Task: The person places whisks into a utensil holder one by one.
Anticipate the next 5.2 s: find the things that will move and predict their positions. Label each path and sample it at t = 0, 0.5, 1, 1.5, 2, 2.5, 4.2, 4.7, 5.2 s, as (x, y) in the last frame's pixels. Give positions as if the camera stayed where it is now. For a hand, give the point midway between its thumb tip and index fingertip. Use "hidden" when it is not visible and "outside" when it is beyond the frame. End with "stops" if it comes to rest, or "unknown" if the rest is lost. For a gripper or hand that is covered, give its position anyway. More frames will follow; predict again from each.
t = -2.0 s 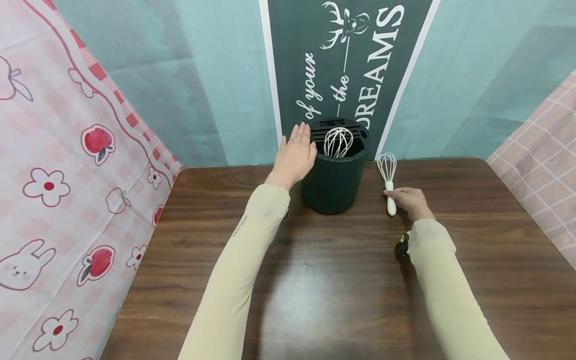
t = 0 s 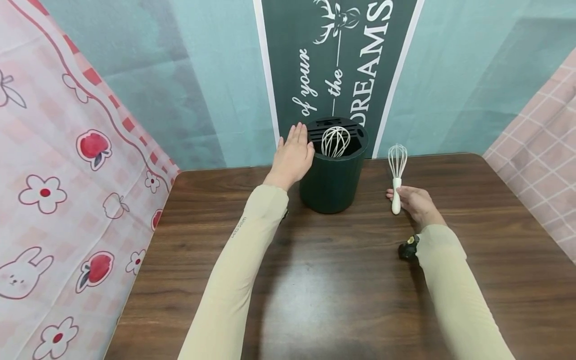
white whisk: (397, 180) (402, 177) (400, 175) (401, 169) (403, 164) (403, 160) (394, 139) (399, 140) (396, 133)
right hand: (405, 187) (410, 184) (408, 182) (404, 176) (407, 172) (406, 170) (396, 148) (400, 149) (398, 144)

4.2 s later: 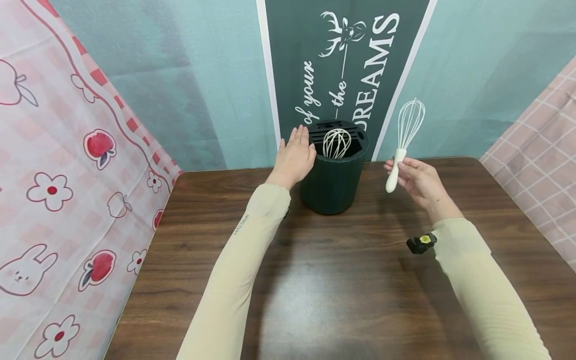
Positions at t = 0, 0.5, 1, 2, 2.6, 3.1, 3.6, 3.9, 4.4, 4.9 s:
white whisk: (401, 150) (407, 152) (405, 145) (399, 139) (398, 140) (395, 138) (395, 132) (388, 124) stops
right hand: (404, 159) (409, 161) (407, 156) (400, 150) (399, 151) (399, 151) (398, 145) (391, 137) stops

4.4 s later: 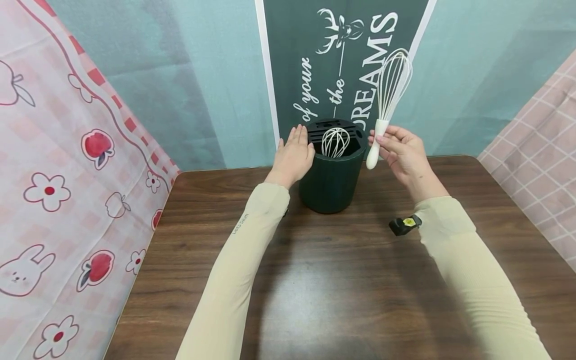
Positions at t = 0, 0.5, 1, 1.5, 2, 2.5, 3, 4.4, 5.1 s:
white whisk: (383, 118) (383, 122) (382, 116) (384, 108) (379, 103) (372, 103) (368, 108) (359, 109) (364, 117)
right hand: (385, 131) (385, 134) (383, 129) (382, 120) (378, 114) (372, 115) (368, 117) (362, 111) (364, 119)

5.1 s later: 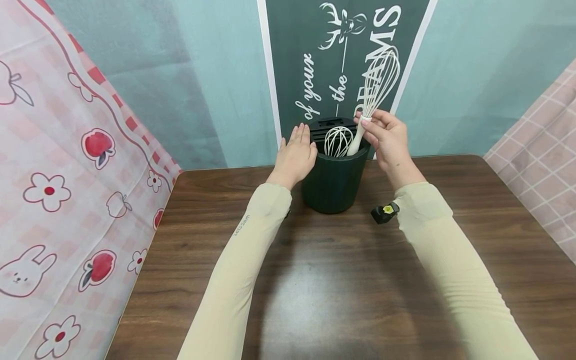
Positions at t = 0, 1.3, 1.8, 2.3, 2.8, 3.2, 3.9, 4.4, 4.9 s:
white whisk: (368, 111) (365, 121) (364, 126) (354, 124) (352, 127) (355, 134) (354, 136) (354, 136) (355, 141)

